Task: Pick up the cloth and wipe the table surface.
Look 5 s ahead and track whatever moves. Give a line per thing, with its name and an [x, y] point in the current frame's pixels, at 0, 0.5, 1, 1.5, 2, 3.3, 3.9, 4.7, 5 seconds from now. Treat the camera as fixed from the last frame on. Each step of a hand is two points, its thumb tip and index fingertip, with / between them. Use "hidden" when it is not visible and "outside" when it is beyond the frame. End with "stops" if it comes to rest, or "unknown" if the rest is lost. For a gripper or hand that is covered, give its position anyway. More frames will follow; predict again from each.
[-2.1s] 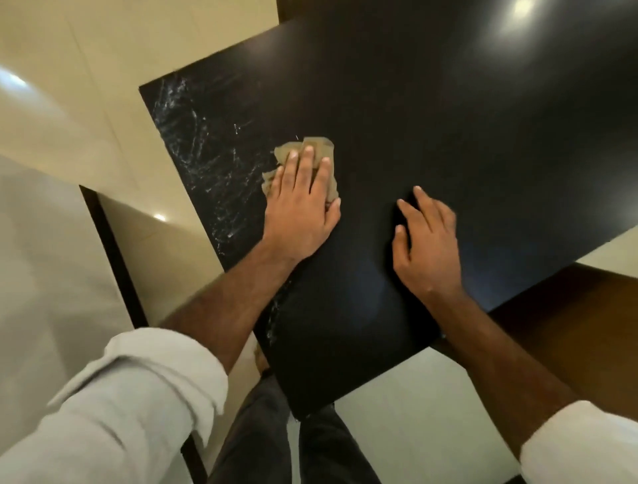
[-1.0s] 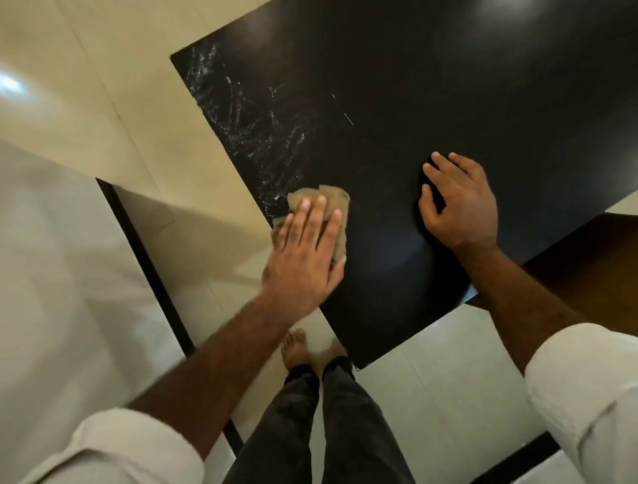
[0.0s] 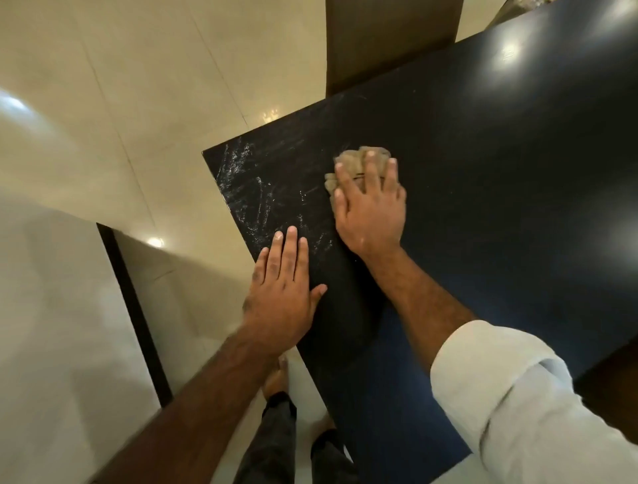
brown cloth: [359, 172] [407, 139] [443, 168] [302, 136] [308, 123] [373, 308] [339, 217] [349, 241] [267, 155]
left hand: [324, 282]/[297, 235] [323, 280]/[288, 183] [327, 277]/[290, 178] [321, 280]/[286, 182] [322, 278]/[284, 179] [414, 356]/[408, 307] [371, 255]/[369, 216] [364, 291]/[380, 252] [290, 188]/[294, 152]
right hand: [341, 193]/[346, 167] [381, 156]/[394, 137] [416, 184]/[437, 163] [293, 160]/[300, 132] [295, 146]/[300, 121] [446, 245]/[440, 226] [440, 247]/[434, 229] [441, 243]/[433, 230] [441, 240]/[432, 229]

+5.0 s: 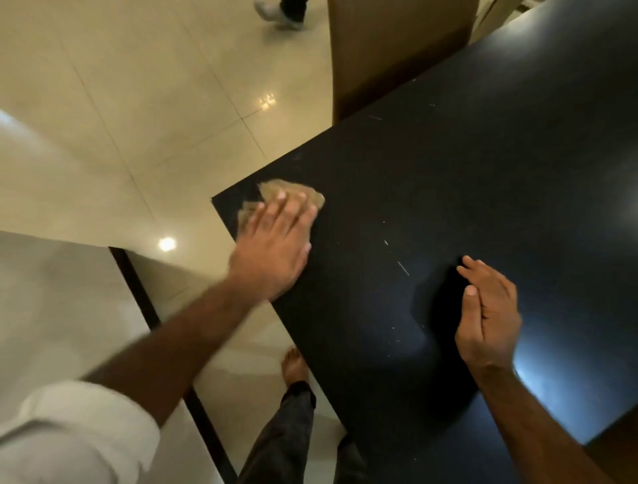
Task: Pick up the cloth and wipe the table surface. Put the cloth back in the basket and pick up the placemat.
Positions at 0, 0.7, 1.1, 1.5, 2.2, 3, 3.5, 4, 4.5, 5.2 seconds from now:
brown cloth: [280, 204] [342, 161] [454, 183] [400, 367] outside outside outside outside outside outside
left hand: [308, 237]/[308, 197] [370, 196]/[376, 154] [464, 234]/[486, 201] [418, 434]/[438, 394] outside outside outside outside outside outside
right hand: [475, 285]/[463, 268] [482, 289]/[498, 259] [496, 289]/[514, 263] [491, 310]/[483, 288] outside outside outside outside outside outside

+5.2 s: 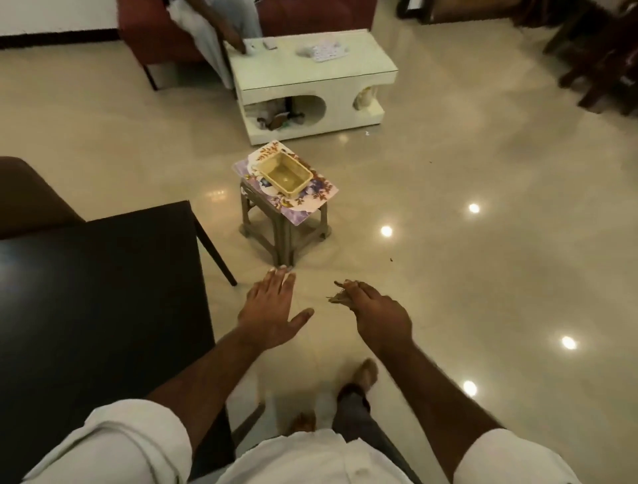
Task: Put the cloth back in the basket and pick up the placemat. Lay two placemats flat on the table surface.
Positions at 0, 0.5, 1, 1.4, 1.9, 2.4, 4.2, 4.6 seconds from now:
brown cloth: [341, 293] [310, 189] [281, 161] [282, 174] [283, 170] [271, 147] hidden hidden
yellow plastic basket: [284, 173] [284, 173] [284, 173] [284, 173] [285, 170] [272, 147] hidden hidden
floral placemat: [286, 183] [286, 183] [286, 183] [286, 183] [286, 183] [284, 183] [300, 121] [287, 115]
left hand: [311, 305]/[289, 270] [292, 201]/[265, 189] [274, 170]/[253, 175] [284, 182]/[265, 185] [273, 176]/[274, 182] [260, 156]/[261, 161] [262, 166]/[266, 175] [248, 117]/[258, 122]
right hand: [358, 317]/[350, 290] [319, 186]/[310, 177] [284, 151]/[271, 152] [300, 180]/[288, 180] [311, 161]/[307, 159] [315, 178]/[324, 175] [343, 107]/[339, 110] [332, 101]/[326, 99]

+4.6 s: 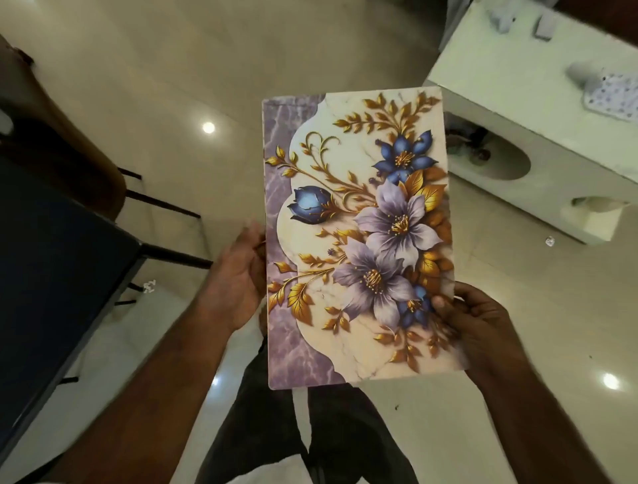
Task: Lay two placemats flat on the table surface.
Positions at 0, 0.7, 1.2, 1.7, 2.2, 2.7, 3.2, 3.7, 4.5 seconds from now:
floral placemat: [361, 237] [38, 308] outside outside outside outside outside stops
left hand: [260, 228]/[289, 230] outside outside outside outside outside outside outside outside
right hand: [436, 305]/[432, 291] [96, 307]/[121, 288] outside outside outside outside outside outside outside

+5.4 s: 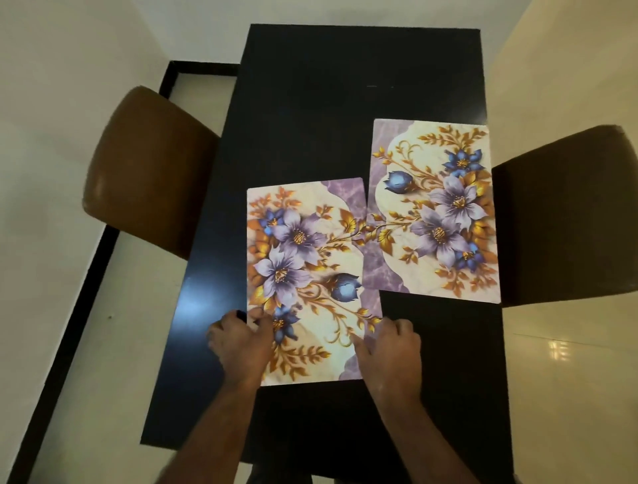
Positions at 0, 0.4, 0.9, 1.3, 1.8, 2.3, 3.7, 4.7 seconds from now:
floral placemat: [312, 276] [313, 278] [277, 272] [252, 263] [241, 215] [274, 185] [272, 192] [271, 195]
left hand: [265, 315]/[248, 324] [258, 306]/[262, 321] [227, 304]/[191, 295] [204, 292]/[177, 283] [159, 248]/[161, 243] [207, 189]/[206, 188] [207, 192]/[202, 194] [208, 197]/[203, 198]
right hand: [352, 330]/[383, 318] [347, 335]/[377, 320] [308, 329]/[337, 312] [272, 323]/[307, 306] [288, 257]/[298, 253] [311, 209]/[315, 208] [311, 214]/[321, 220] [314, 217]/[321, 222]

